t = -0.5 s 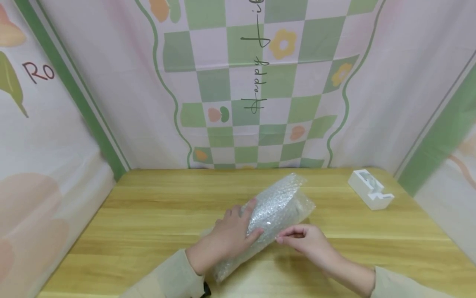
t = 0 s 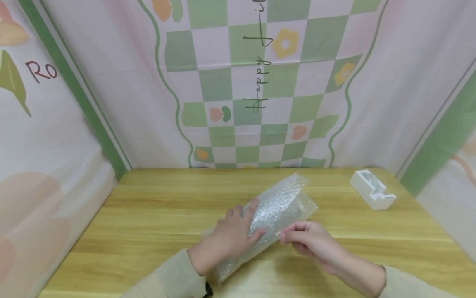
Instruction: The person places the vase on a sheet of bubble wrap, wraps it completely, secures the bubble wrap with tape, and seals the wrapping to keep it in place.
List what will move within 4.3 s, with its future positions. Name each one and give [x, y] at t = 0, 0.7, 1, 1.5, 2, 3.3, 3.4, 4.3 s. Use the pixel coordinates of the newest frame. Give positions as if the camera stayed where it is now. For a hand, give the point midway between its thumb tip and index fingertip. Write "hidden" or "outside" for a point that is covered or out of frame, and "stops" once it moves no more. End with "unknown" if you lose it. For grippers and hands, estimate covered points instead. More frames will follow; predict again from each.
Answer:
left hand: [271, 213] [271, 214] [271, 213] [271, 213] [270, 213] [269, 206] [269, 207] [259, 212]
right hand: [291, 236] [280, 229] [280, 231] [280, 230] [284, 236] [285, 237] [285, 237] [289, 230]

